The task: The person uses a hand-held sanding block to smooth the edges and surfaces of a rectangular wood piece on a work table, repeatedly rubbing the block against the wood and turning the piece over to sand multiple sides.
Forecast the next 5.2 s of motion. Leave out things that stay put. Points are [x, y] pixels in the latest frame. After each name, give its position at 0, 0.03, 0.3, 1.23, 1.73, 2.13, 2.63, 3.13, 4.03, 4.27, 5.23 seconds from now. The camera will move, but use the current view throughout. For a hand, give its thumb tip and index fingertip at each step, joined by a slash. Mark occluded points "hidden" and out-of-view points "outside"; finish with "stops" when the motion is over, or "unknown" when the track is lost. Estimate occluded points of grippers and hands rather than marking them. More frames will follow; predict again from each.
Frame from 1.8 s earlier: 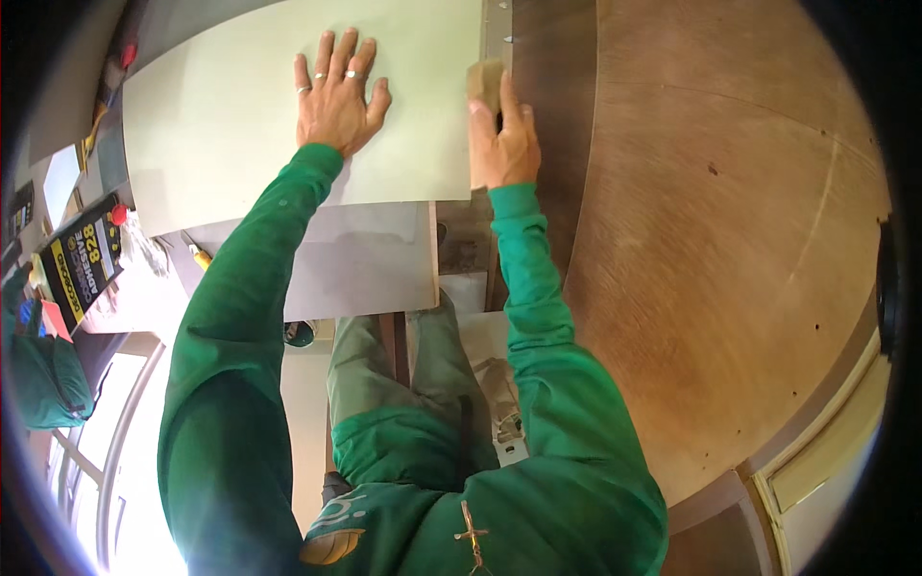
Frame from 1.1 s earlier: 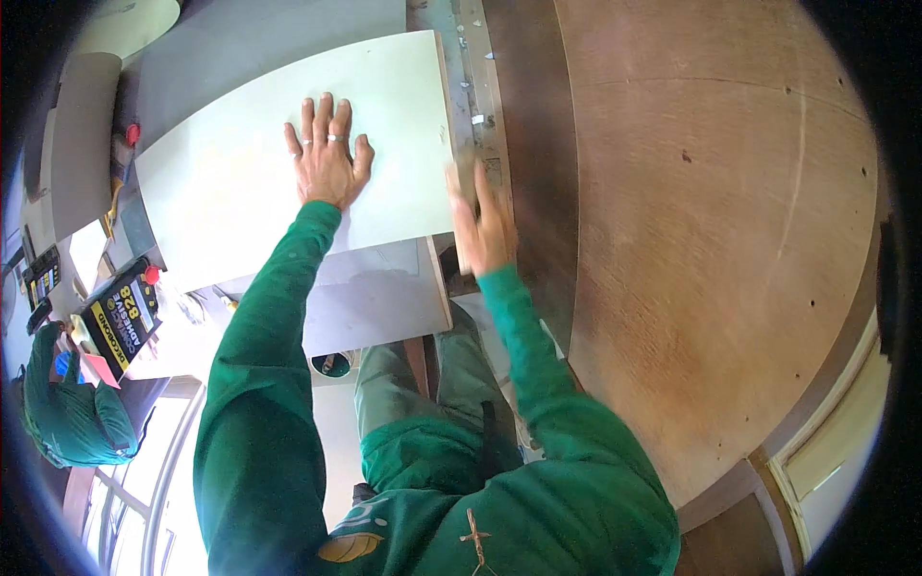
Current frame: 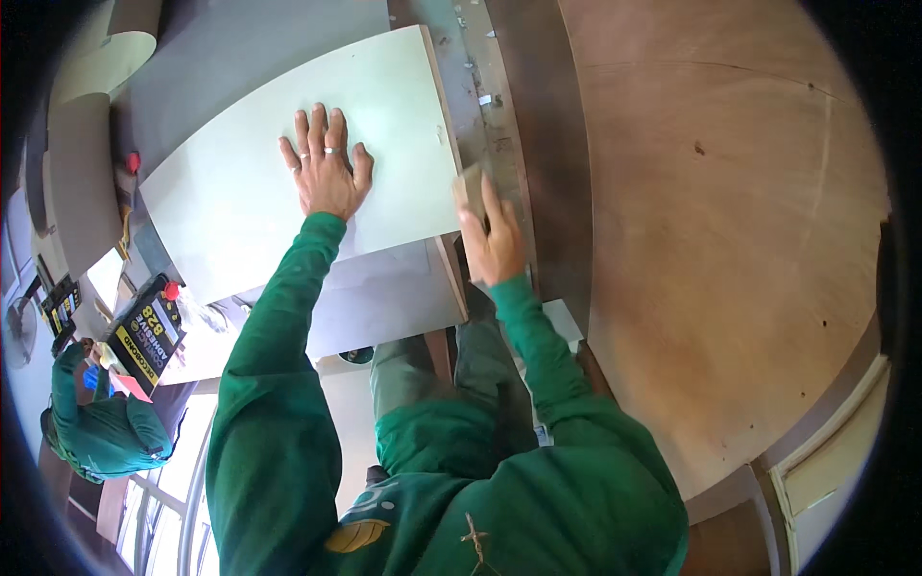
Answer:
wooden hand plane (sanding block): [474, 213] [473, 197] [461, 156] [452, 103] [431, 27] [461, 153] [499, 91] [519, 210] [488, 277] [485, 275] [476, 270]
left hand: [359, 153]/[338, 115] [361, 151]/[340, 113] [359, 152]/[339, 114] [361, 150]/[340, 112] [364, 148]/[344, 109] [358, 151]/[338, 112] [358, 147]/[339, 109] [418, 187]/[426, 162] [483, 257]/[484, 284] [470, 253]/[479, 282] [464, 258]/[477, 271]
right hand: [464, 213]/[487, 174] [461, 191]/[485, 152] [450, 162]/[476, 120] [448, 122]/[473, 87] [424, 53]/[452, 19] [449, 158]/[473, 120] [515, 55]/[500, 47] [498, 212]/[551, 189] [520, 287]/[511, 278] [592, 272]/[593, 264] [500, 285]/[492, 275]

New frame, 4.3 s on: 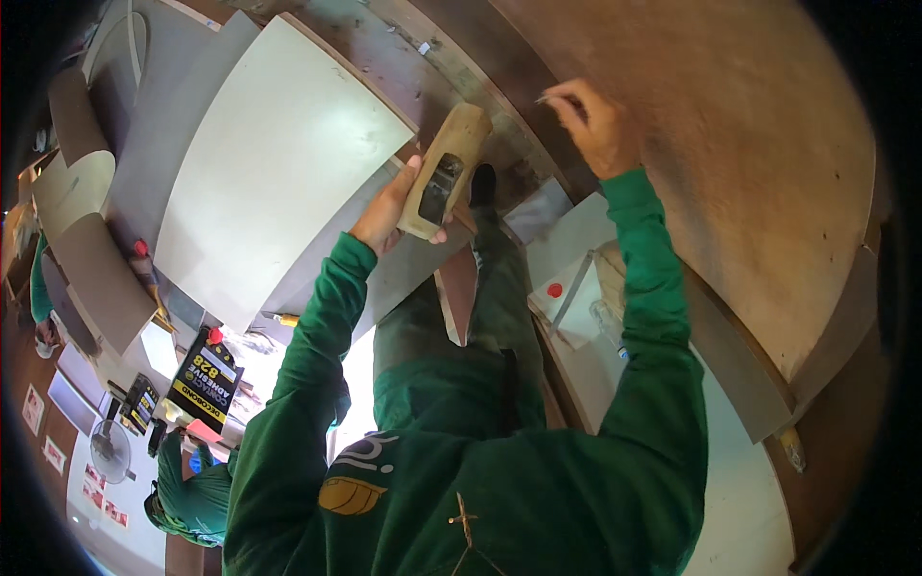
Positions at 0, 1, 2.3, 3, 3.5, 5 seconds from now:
wooden hand plane (sanding block): [445, 171] [435, 172] [405, 239] [392, 240] [436, 215] [433, 219]
left hand: [412, 155]/[448, 183] [410, 162]/[443, 175] [377, 240]/[414, 248] [367, 241]/[402, 245] [408, 222]/[440, 220] [409, 240]/[436, 226]
right hand: [550, 111]/[548, 104] [465, 173]/[448, 166] [347, 70]/[352, 61] [366, 64]/[369, 57] [380, 68]/[378, 63] [388, 75]/[392, 39]

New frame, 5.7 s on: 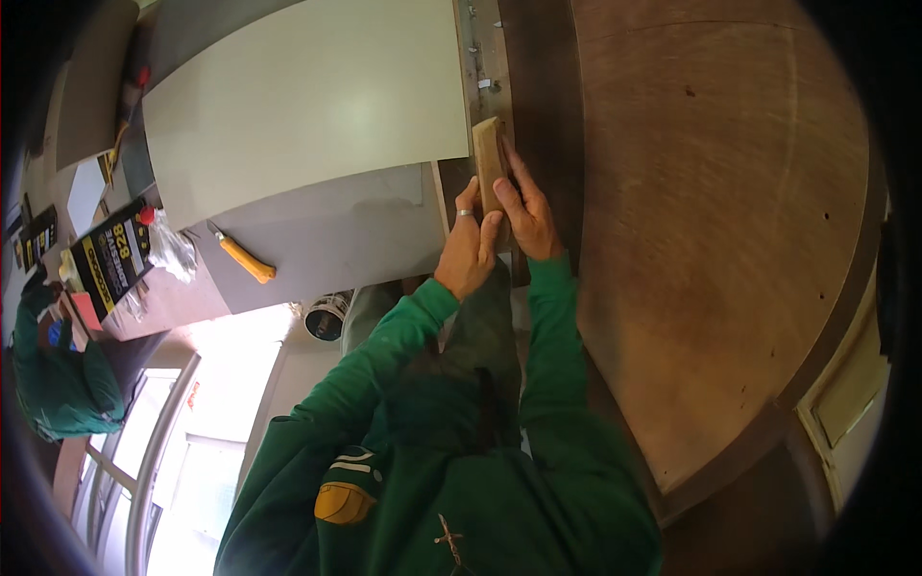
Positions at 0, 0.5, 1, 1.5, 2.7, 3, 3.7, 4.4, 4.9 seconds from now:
wooden hand plane (sanding block): [491, 176] [479, 154] [482, 167] [477, 179] [474, 181] [473, 46] [467, 154] [469, 61] outside
left hand: [495, 215]/[479, 181] [364, 91]/[350, 69] [366, 90]/[347, 65] [365, 92]/[345, 65] [362, 94]/[350, 63] [366, 94]/[354, 62] stops
right hand: [500, 183]/[505, 148] [483, 149]/[494, 118] [477, 155]/[497, 120] [471, 173]/[492, 135] [462, 175]/[486, 135] [459, 59]/[484, 31] [457, 154]/[481, 113] [455, 73]/[479, 36] [451, 14]/outside

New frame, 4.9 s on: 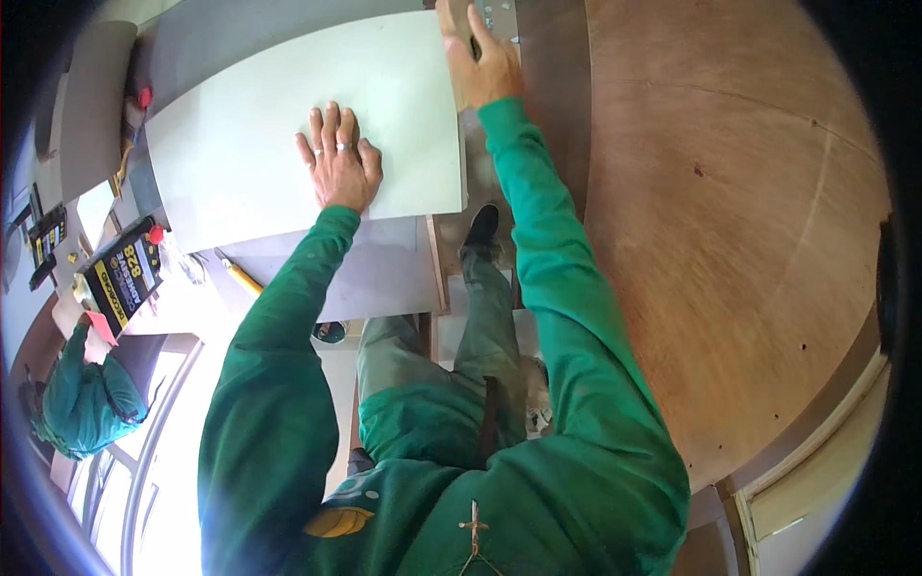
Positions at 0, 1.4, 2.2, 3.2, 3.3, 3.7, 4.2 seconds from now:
wooden hand plane (sanding block): [460, 35] [460, 40] [458, 161] [513, 41] [522, 113] [513, 259] [532, 264]
left hand: [364, 144]/[348, 108] [362, 145]/[346, 108] [358, 150]/[342, 114] [357, 145]/[339, 109] [356, 145]/[339, 109] [389, 132]/[401, 101] [440, 159]/[456, 149]
right hand: [450, 56]/[478, 23] [441, 54]/[471, 18] [448, 154]/[474, 111] [502, 31]/[529, 6] [516, 101]/[542, 76] [515, 252]/[535, 230] [538, 260]/[555, 241]

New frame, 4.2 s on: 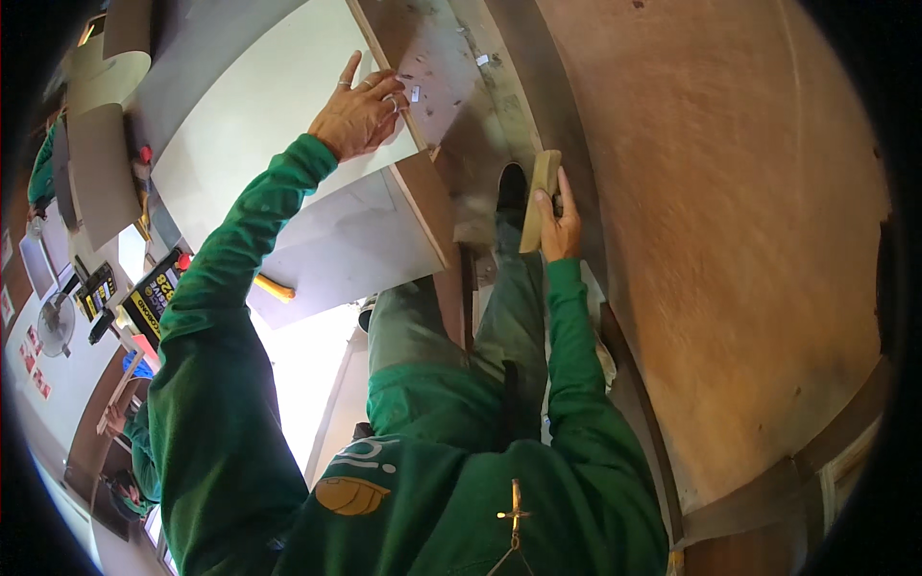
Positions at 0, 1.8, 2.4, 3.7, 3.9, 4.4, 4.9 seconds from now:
wooden hand plane (sanding block): [539, 200] [487, 218] [486, 216] [485, 208] [488, 189] [500, 171] [438, 150]
left hand: [393, 114]/[408, 100] [459, 206]/[491, 225] [458, 203]/[492, 221] [460, 198]/[491, 214] [465, 199]/[474, 185] [436, 164]/[436, 130] [389, 173]/[371, 109]
right hand: [541, 193]/[560, 170] [536, 201]/[529, 189] [551, 189]/[554, 180] [535, 187]/[531, 167] [554, 180]/[559, 150] [508, 166]/[499, 151] [434, 166]/[448, 118]

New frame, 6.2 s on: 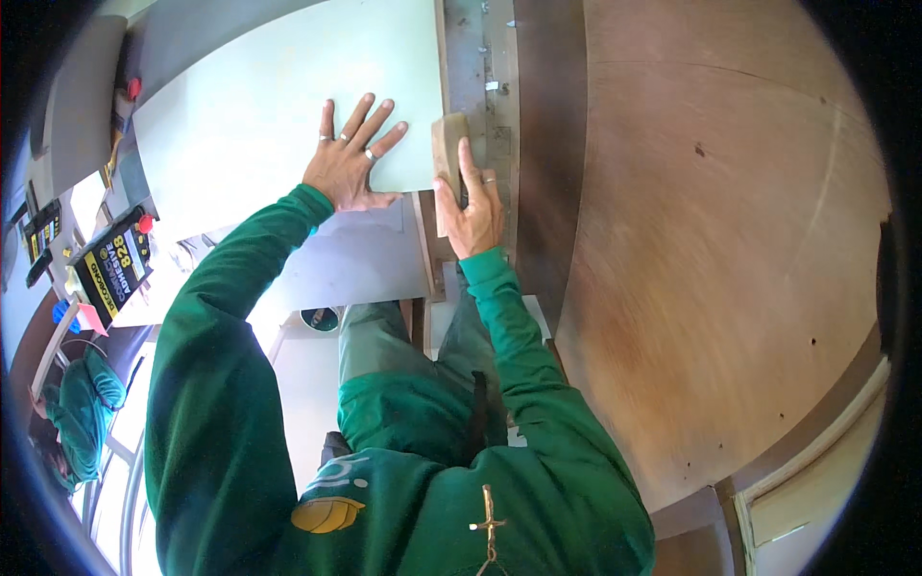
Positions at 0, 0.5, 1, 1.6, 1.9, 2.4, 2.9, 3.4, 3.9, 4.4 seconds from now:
wooden hand plane (sanding block): [451, 168] [449, 133] [459, 162] [457, 181] [459, 63] [459, 57] [456, 72] [454, 30] outside [457, 179]
right hand: [441, 190]/[469, 145] [440, 162]/[467, 117] [448, 176]/[475, 134] [444, 185]/[468, 142] [445, 99]/[475, 55] [445, 85]/[471, 42] [444, 105]/[468, 60] [441, 63]/[467, 21] [433, 1]/outside [444, 180]/[470, 138]

